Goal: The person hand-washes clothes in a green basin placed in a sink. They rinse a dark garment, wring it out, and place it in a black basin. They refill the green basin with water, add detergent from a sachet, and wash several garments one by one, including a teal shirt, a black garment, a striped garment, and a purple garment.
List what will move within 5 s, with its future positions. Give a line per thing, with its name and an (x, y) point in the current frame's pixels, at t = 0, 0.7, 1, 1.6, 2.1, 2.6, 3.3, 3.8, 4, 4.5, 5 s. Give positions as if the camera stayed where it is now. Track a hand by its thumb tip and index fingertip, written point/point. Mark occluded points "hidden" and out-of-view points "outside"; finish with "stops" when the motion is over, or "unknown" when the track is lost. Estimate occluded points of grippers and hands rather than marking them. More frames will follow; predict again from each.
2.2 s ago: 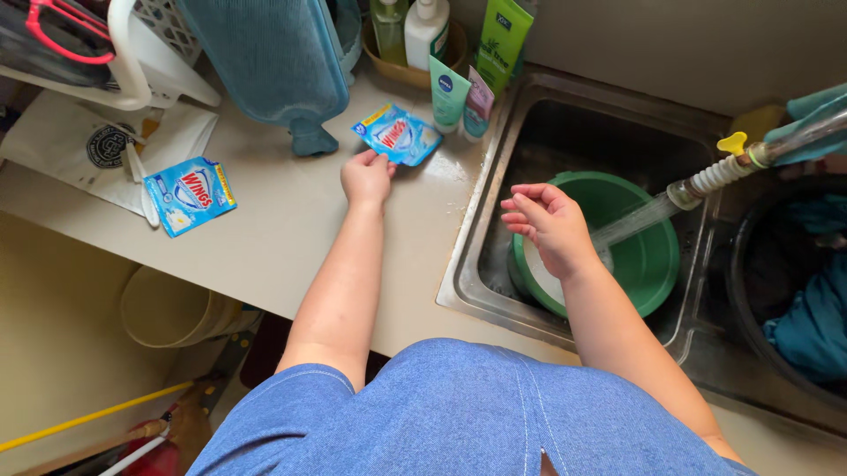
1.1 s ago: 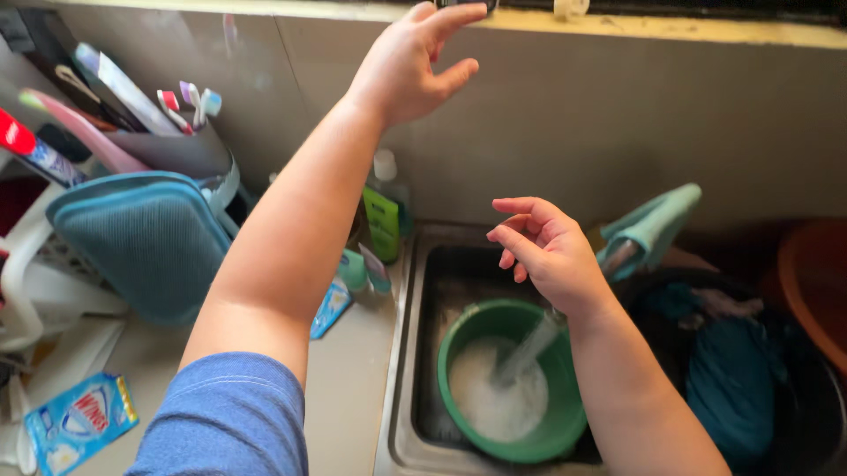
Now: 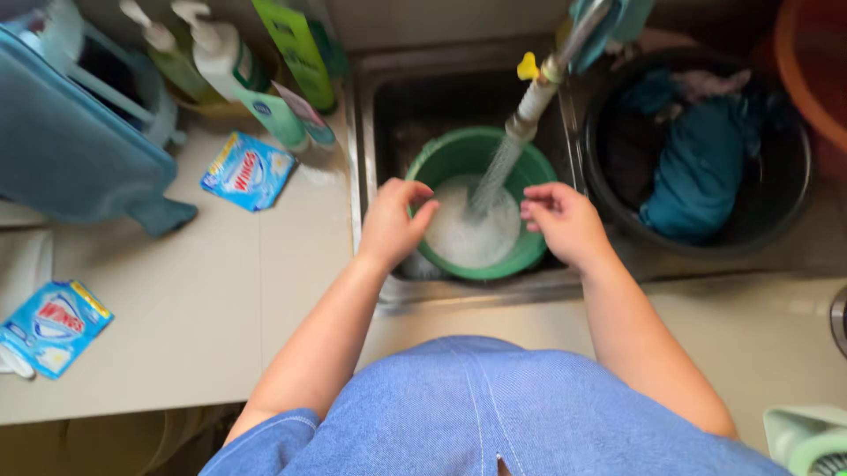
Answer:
left hand: (435, 209)/(430, 198) (431, 229)/(426, 197) (430, 227)/(424, 196) (429, 227)/(422, 197) (431, 227)/(423, 196) (430, 227)/(425, 198) (431, 225)/(427, 197) (431, 223)/(426, 195) (431, 224)/(426, 195) (431, 211)/(429, 187) (426, 206)/(424, 180)
right hand: (527, 207)/(523, 193) (469, 253)/(461, 247) (469, 251)/(461, 243) (460, 247)/(447, 235) (447, 251)/(446, 246) (458, 234)/(462, 229) (460, 234)/(462, 230) (462, 234)/(466, 224) (471, 241)/(474, 237) (467, 172)/(462, 170) (483, 121)/(493, 155)

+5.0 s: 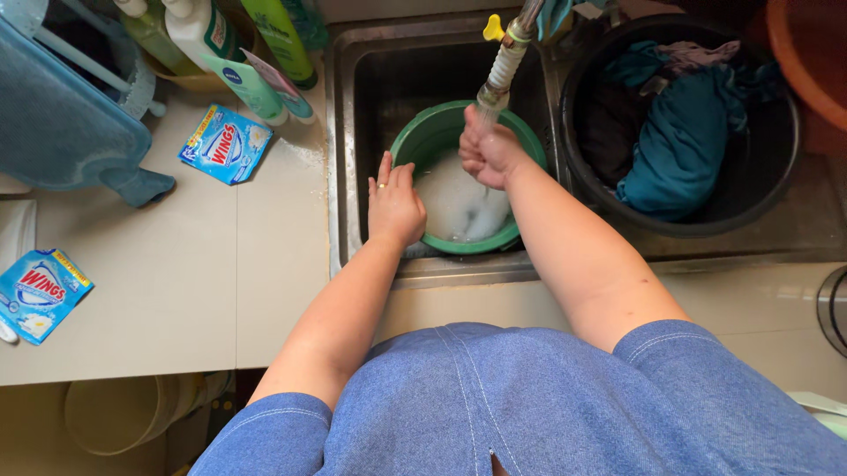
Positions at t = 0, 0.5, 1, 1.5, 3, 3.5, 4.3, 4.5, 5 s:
large dark teal garment: (682, 143) (682, 143) (679, 133) (683, 152) (429, 176) (487, 184) (452, 198) (442, 188) (447, 178)
left hand: (411, 193)/(409, 166) (455, 181)/(456, 160) (493, 185)/(495, 173) (471, 193)/(472, 186) (383, 143)/(398, 142) (431, 188)/(438, 172) (429, 189)/(430, 173) (441, 220)/(439, 183) (444, 220)/(443, 203)
right hand: (470, 106)/(480, 141) (485, 185)/(474, 179) (622, 159)/(665, 97) (688, 136)/(678, 111) (452, 179)/(421, 151) (605, 156)/(594, 114) (464, 203)/(442, 176) (460, 238)/(444, 198) (465, 225)/(462, 218)

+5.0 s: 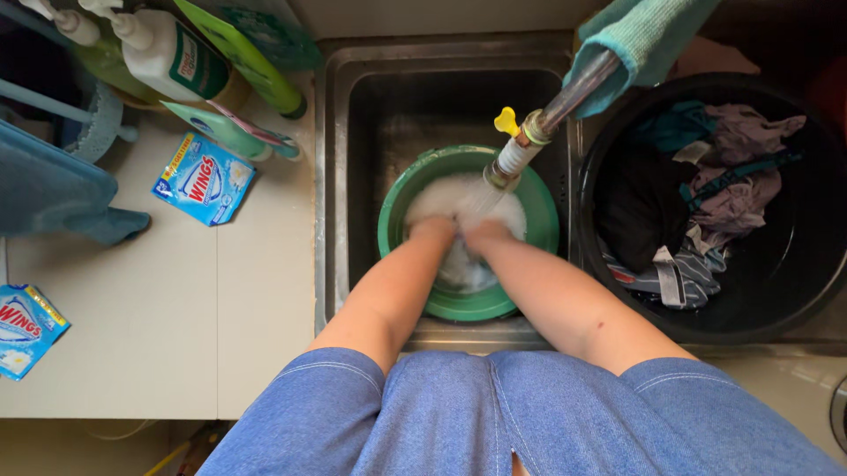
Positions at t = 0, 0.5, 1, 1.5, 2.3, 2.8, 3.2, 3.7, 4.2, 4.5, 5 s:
large dark teal garment: (454, 230) (464, 239) (481, 241) (460, 231) (472, 275) stops
black garment: (641, 201) (641, 201) (641, 201) (641, 201) (639, 202) (648, 204) (540, 286) (457, 255) (462, 236) (464, 240) (472, 251)
left hand: (450, 239)/(449, 217) (454, 261)/(449, 219) (450, 264)/(450, 239) (447, 226)/(440, 204) (473, 241)/(478, 222) (488, 240)/(490, 218) (450, 209)/(496, 202) (425, 224)/(409, 212) (450, 233)/(450, 223) (452, 226)/(452, 222) (455, 214)/(440, 206)
right hand: (472, 245)/(469, 235) (470, 255)/(489, 229) (455, 249)/(465, 227) (475, 230)/(470, 205) (610, 196)/(632, 156) (631, 192)/(655, 172) (584, 285)/(652, 253) (498, 247)/(470, 211) (481, 254)/(475, 230) (476, 241)/(481, 227) (491, 228)/(502, 214)

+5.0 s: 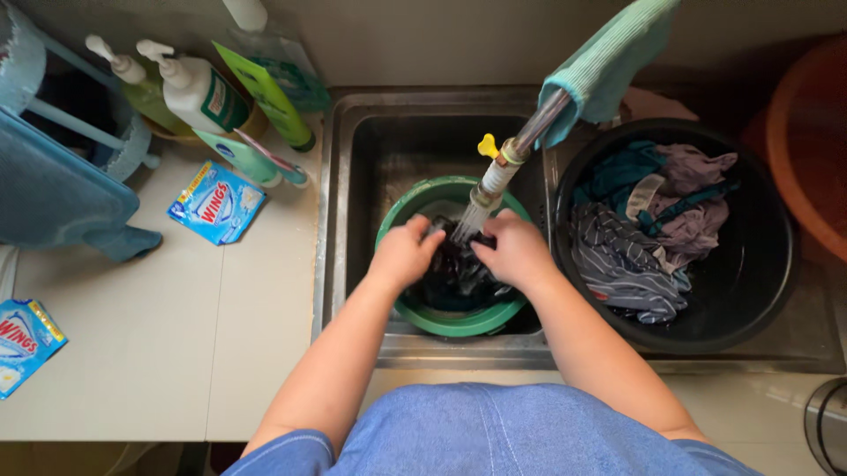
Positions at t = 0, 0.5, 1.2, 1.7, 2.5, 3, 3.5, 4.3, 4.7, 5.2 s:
black garment: (458, 267) (455, 283) (432, 259) (453, 277) (451, 269) (455, 273) (455, 272) (456, 271) (456, 266) (456, 261)
left hand: (443, 237)/(430, 231) (442, 286)/(442, 280) (424, 231)/(444, 238) (435, 240)/(433, 243) (447, 271)/(440, 261) (441, 284)/(435, 261) (447, 304)/(440, 282) (432, 275)/(436, 254) (448, 299)/(443, 266) (446, 290)/(444, 263)
right hand: (476, 251)/(486, 238) (472, 301)/(459, 277) (421, 262)/(431, 253) (471, 260)/(469, 230) (454, 274)/(454, 262) (460, 300)/(449, 256) (457, 286)/(456, 273) (471, 280)/(456, 233) (461, 308)/(450, 262) (464, 288)/(463, 263)

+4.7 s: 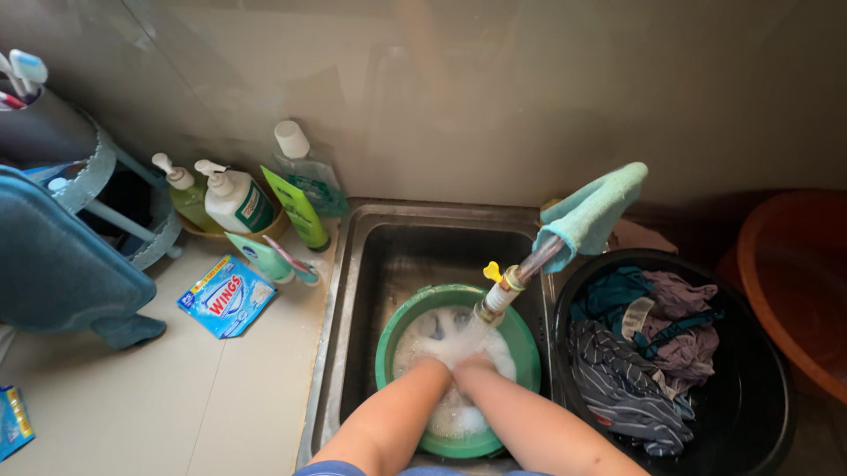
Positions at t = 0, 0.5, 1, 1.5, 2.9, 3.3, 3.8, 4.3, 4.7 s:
black garment: (457, 354) (458, 349) (459, 345) (494, 367) hidden hidden hidden hidden hidden
gray striped garment: (627, 389) (627, 389) (627, 389) (627, 389) (470, 373) (453, 341) (446, 303) (455, 337) (448, 349)
left hand: (448, 384)/(444, 348) (446, 375)/(444, 345) (448, 365)/(440, 322) (483, 359)/(487, 344) (427, 356)/(419, 326) (431, 365)/(437, 308) (435, 378)/(435, 341) (438, 336)/(444, 317) (435, 373)/(435, 344)
right hand: (462, 396)/(452, 346) (464, 374)/(464, 347) (475, 358)/(466, 322) (548, 339)/(543, 321) (525, 362)/(545, 355) (468, 386)/(448, 320) (463, 378)/(453, 348) (468, 339)/(459, 320) (463, 378)/(448, 324)

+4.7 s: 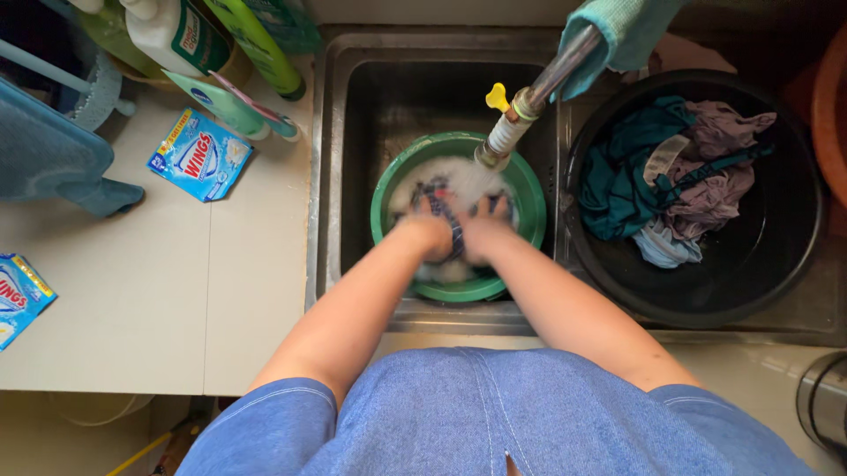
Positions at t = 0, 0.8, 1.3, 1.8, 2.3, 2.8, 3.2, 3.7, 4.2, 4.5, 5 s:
gray striped garment: (450, 218) (460, 211) (461, 218) (461, 283) (461, 283) (461, 283) (461, 283) (461, 283) (461, 283) (461, 283) hidden
small teal garment with label: (630, 169) (630, 169) (630, 169) (641, 137) (672, 229) (446, 229) (467, 207) (466, 211) (464, 217) (465, 205) (457, 226)
left hand: (439, 247)/(439, 220) (439, 200)/(434, 184) (463, 241)/(473, 218) (508, 225)/(501, 205) (512, 188)/(521, 190) (400, 180)/(387, 191) (440, 234)/(441, 185) (433, 238)/(436, 217) (438, 216)/(439, 192) (410, 182)/(416, 177) (440, 237)/(441, 215)
right hand: (469, 250)/(453, 196) (466, 210)/(463, 192) (521, 208)/(501, 195) (595, 198)/(604, 162) (691, 214)/(684, 187) (491, 215)/(485, 201) (473, 237)/(455, 194) (475, 229)/(473, 221) (494, 223)/(505, 213) (523, 198)/(528, 191) (478, 248)/(468, 209)

